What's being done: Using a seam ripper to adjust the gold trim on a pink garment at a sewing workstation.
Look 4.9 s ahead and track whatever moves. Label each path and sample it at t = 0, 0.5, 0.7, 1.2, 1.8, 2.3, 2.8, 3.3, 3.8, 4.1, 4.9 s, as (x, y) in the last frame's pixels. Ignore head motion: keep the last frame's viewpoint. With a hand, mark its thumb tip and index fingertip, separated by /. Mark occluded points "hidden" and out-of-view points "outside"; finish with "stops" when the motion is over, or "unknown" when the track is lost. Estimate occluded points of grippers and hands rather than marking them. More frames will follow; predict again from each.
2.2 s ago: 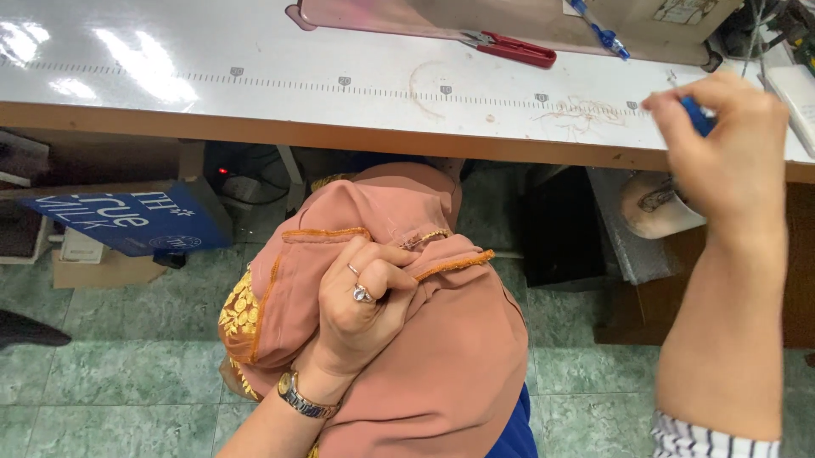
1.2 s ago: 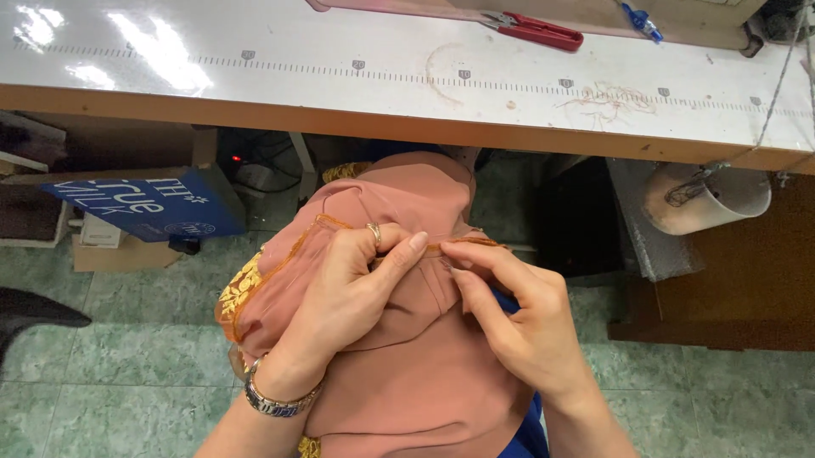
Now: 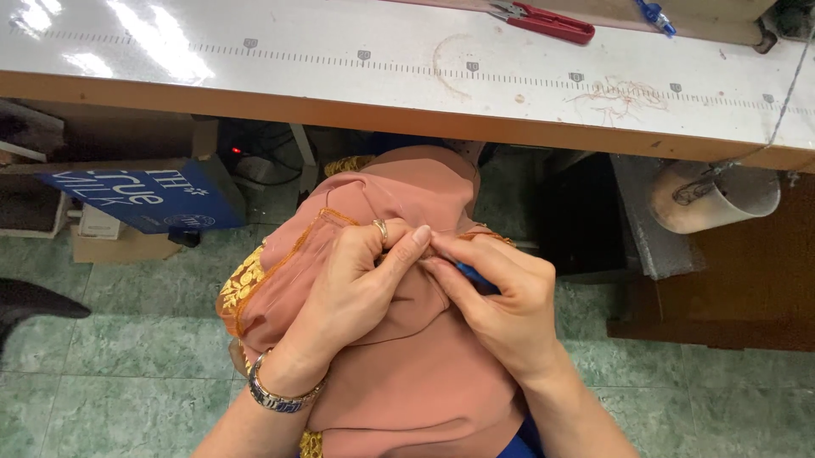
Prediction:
pink garment with gold trim: (397, 318) (401, 317) (405, 318) (404, 308) (413, 312) (418, 317) (416, 315) stops
blue seam ripper: (471, 274) (508, 271) (500, 268) (607, 172) (720, 90) (740, 93) (734, 92) (763, 125) (520, 251) (553, 257) (509, 297)
left hand: (423, 230)/(428, 269) (425, 228)/(393, 271) (431, 232)/(392, 272) (382, 209)/(373, 256) (421, 226)/(411, 227) (431, 238)/(418, 250) (425, 236)/(429, 230) (424, 235)/(433, 225) (425, 246)/(423, 245) (429, 245)/(423, 263) (430, 262)/(423, 275)
right hand: (428, 263)/(430, 242) (469, 261)/(475, 263) (472, 256)/(479, 261) (573, 159)/(575, 167) (681, 84)/(676, 77) (688, 87)/(683, 93) (707, 102)/(685, 93) (725, 103)/(721, 86) (485, 246)/(481, 243) (507, 250)/(504, 221) (466, 276)/(451, 248)

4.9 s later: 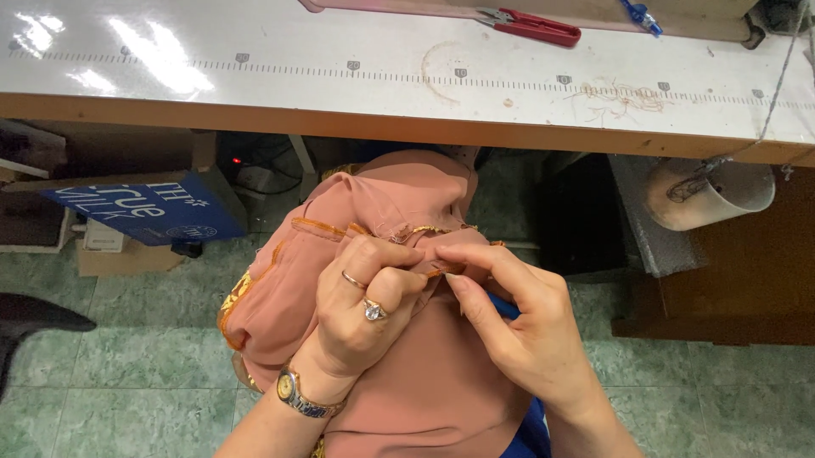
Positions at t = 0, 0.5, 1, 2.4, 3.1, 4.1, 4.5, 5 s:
blue seam ripper: (497, 300) (492, 298) (488, 276) (534, 248) (662, 85) (662, 55) (669, 54) (700, 63)
right hand: (454, 280)/(439, 253) (452, 276)/(436, 254) (446, 267)/(443, 259) (492, 251)/(506, 255) (611, 89)/(617, 84) (628, 63)/(630, 58) (638, 69)/(643, 68) (665, 66)/(654, 70)

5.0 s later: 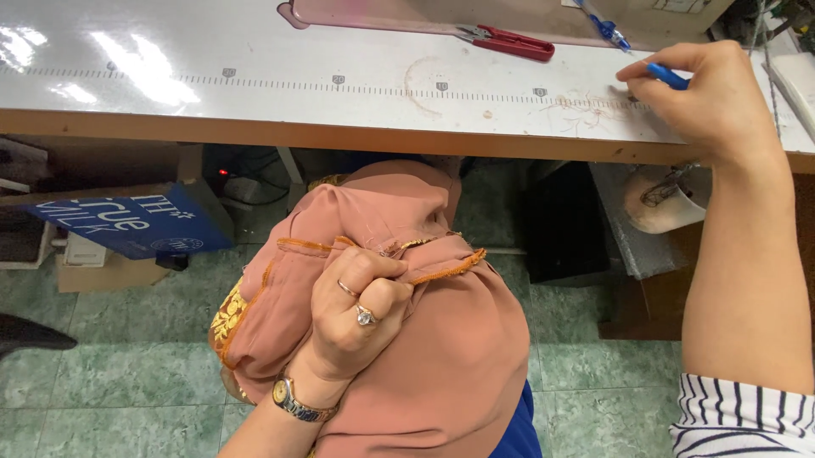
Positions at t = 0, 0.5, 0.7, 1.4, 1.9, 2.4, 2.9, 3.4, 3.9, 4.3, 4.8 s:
blue seam ripper: (665, 75) (676, 103) (689, 102) (685, 88) (701, 93) (666, 81) (696, 67) (675, 106) (689, 107) (682, 123) (714, 76)
right hand: (634, 79)/(624, 82) (646, 101)/(661, 104) (662, 90)/(664, 96) (663, 102)/(640, 109) (664, 106)/(663, 94) (656, 93)/(640, 111) (648, 85)/(663, 83) (650, 100)/(663, 102) (673, 116)/(649, 108) (651, 120)/(655, 114) (677, 82)/(654, 99)

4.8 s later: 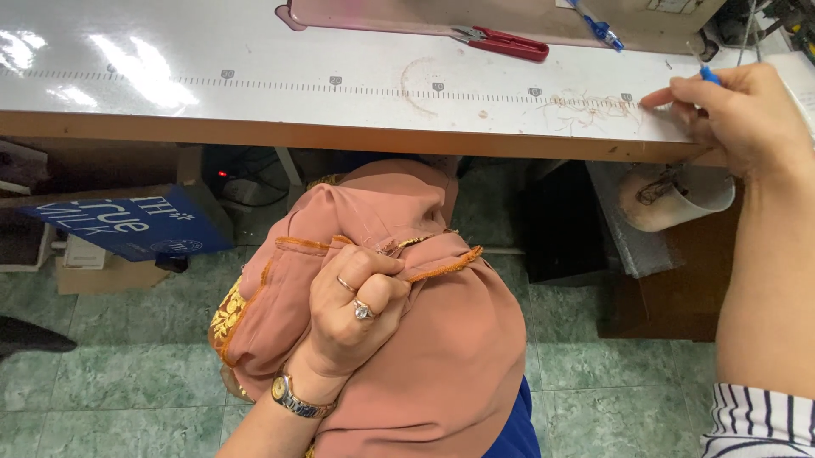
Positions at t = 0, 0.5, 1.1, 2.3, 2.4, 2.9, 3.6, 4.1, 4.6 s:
blue seam ripper: (709, 76) (615, 159) (470, 286) (473, 313) (472, 312) (471, 311) (463, 313) (464, 312) (477, 291)
left hand: (397, 266)/(393, 292) (396, 267)/(395, 294) (409, 276)/(408, 290) stops
right hand: (672, 83)/(650, 100) (599, 160)/(567, 167) (434, 283)/(439, 278) (438, 299)/(424, 273) (439, 299)/(423, 272) (438, 296)/(421, 271) (432, 291)/(422, 270) (431, 292)/(423, 269) (439, 286)/(441, 274)

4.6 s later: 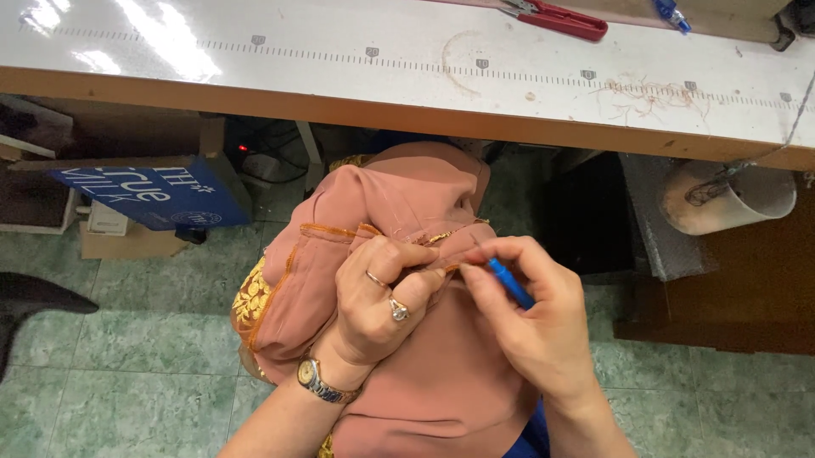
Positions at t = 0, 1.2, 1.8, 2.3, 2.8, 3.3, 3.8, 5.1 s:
blue seam ripper: (508, 281) (509, 307) (498, 306) (499, 308) (499, 309) (494, 305) (497, 306) (516, 275)
right hand: (467, 273)/(470, 261) (471, 283)/(461, 260) (467, 279)/(457, 256) (467, 276)/(459, 258) (465, 282)/(456, 257) (463, 280)/(453, 258) (465, 278)/(455, 256) (480, 259)/(486, 258)

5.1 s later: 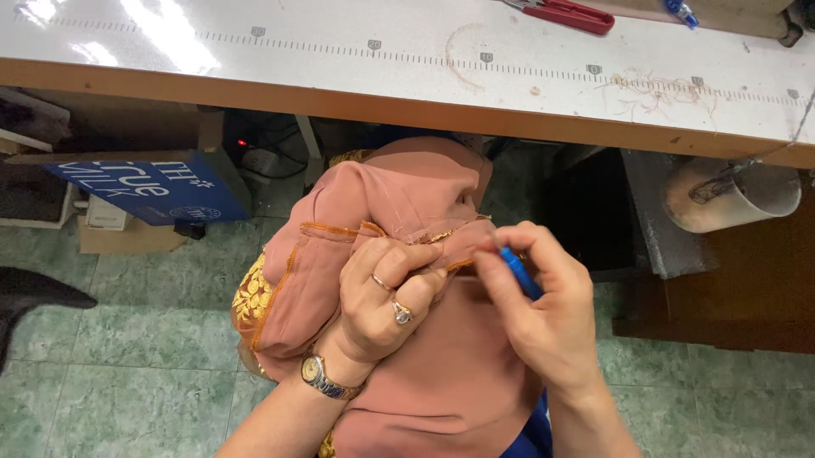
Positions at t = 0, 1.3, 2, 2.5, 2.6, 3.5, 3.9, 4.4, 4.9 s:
pink garment with gold trim: (418, 323) (409, 321) stops
blue seam ripper: (518, 271) (541, 246) (507, 302) (505, 299) (502, 299) (503, 300) (518, 291) (495, 264) (556, 252)
left hand: (438, 264)/(437, 276) (445, 258)/(444, 264) (427, 233)/(420, 271) (428, 236)/(411, 278) (429, 234)/(412, 277) (427, 231)/(420, 274) (427, 234)/(415, 276) (429, 237)/(417, 277) (428, 230)/(407, 274)
right hand: (481, 255)/(488, 253) (493, 239)/(489, 240) (465, 281)/(455, 252) (464, 280)/(448, 254) (462, 277)/(450, 250) (463, 275)/(451, 249) (478, 257)/(474, 250) (463, 259)/(472, 265) (523, 231)/(532, 235)

